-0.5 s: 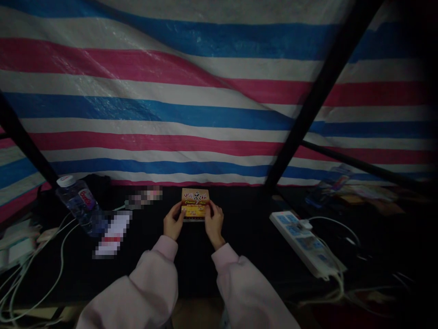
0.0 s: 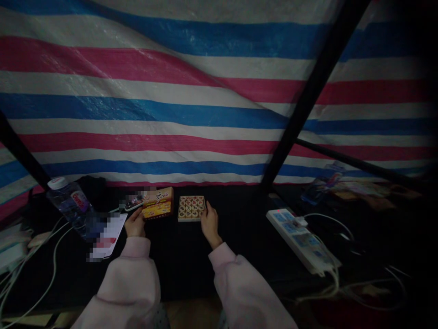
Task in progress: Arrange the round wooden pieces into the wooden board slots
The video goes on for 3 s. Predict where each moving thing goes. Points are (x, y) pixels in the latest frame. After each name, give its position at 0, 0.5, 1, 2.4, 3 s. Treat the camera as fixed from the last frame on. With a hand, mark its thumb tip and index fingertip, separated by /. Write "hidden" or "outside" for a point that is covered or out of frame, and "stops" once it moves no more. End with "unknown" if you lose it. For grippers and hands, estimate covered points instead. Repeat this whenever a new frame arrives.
left hand: (143, 212)/(143, 206) (156, 215)/(145, 208) (165, 221)/(150, 207) (175, 224)/(170, 208) (175, 224)/(169, 206)
right hand: (206, 210)/(205, 200) (206, 211)/(203, 202) (204, 211)/(200, 203) (198, 217)/(196, 213) unknown

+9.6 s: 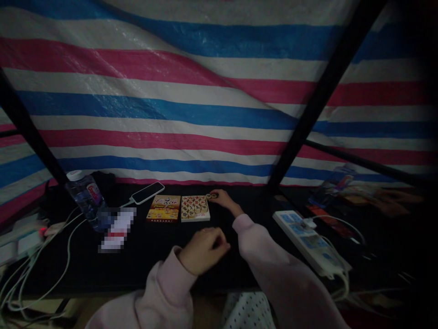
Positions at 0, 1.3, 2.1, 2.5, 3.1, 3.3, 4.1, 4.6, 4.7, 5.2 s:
round wooden piece: hidden hidden hidden hidden (208, 198) (222, 195) stops
left hand: (229, 245)/(228, 247) (178, 197)/(178, 195) (181, 201)/(180, 196) stops
right hand: (209, 200)/(209, 195) (169, 257)/(165, 261) (191, 218)/(194, 212) (192, 217)/(195, 212) (204, 203)/(205, 197) (220, 198)/(221, 193) stops

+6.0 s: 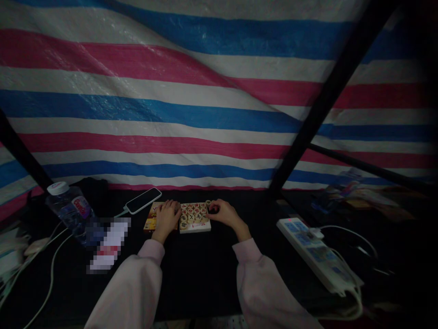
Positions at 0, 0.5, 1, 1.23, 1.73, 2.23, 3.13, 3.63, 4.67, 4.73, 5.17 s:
round wooden piece: hidden hidden hidden hidden (196, 209) (226, 204) stops
round wooden piece: hidden hidden hidden hidden hidden hidden hidden hidden (205, 218) (205, 218) (211, 209)
right hand: (207, 215)/(211, 211) (200, 217)/(201, 214) (185, 226)/(185, 222) (183, 225)/(183, 219) (194, 221)/(195, 210) (226, 208)/(227, 204) (231, 205)/(228, 197) (205, 217)/(204, 214) (204, 222)/(201, 215) (204, 222)/(202, 215) (209, 215)/(210, 207)

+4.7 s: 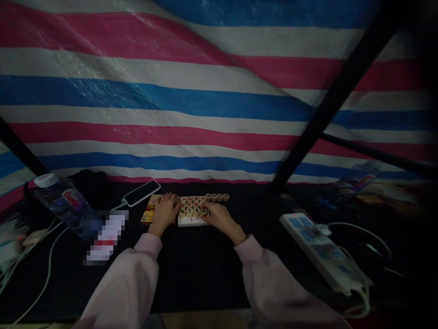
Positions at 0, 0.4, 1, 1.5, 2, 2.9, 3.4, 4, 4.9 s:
round wooden piece: (205, 212) (211, 204) (214, 201) (211, 202) stops
left hand: (179, 201)/(178, 197) (179, 201)/(178, 196) (179, 202)/(177, 196) (179, 201)/(178, 197) (178, 200)/(177, 196) (152, 240)/(141, 228) stops
right hand: (204, 216)/(201, 209) (209, 209)/(210, 201) (215, 205)/(215, 199) (214, 207)/(212, 199) (212, 205)/(209, 200) (207, 229)/(205, 222) (198, 227)/(198, 222) (194, 226)/(199, 219) (197, 219)/(198, 216)

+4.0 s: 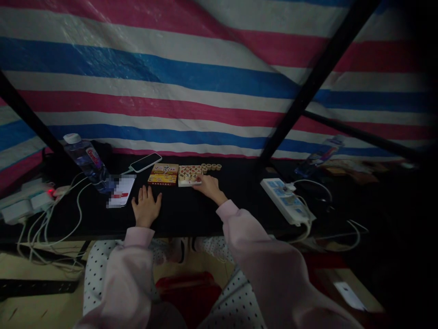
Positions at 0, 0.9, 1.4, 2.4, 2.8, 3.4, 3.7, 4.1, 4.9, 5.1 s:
round wooden piece: hidden hidden (195, 175) (222, 166) (215, 171) stops
left hand: (160, 194)/(150, 187) (160, 194)/(150, 187) (160, 195)/(150, 187) (159, 199)/(151, 189) (160, 199)/(152, 188) (160, 200)/(153, 190) (159, 201)/(155, 190) (156, 205)/(156, 196) (160, 201)/(156, 191) (160, 201)/(157, 192)
right hand: (194, 185)/(197, 181) (196, 180)/(197, 178) (193, 178)/(197, 176) (215, 163)/(220, 160) (212, 171)/(215, 169) (214, 174)/(216, 169) (214, 173)/(216, 169) (213, 171)/(216, 171) (214, 173)/(212, 169) (214, 172)/(213, 168)

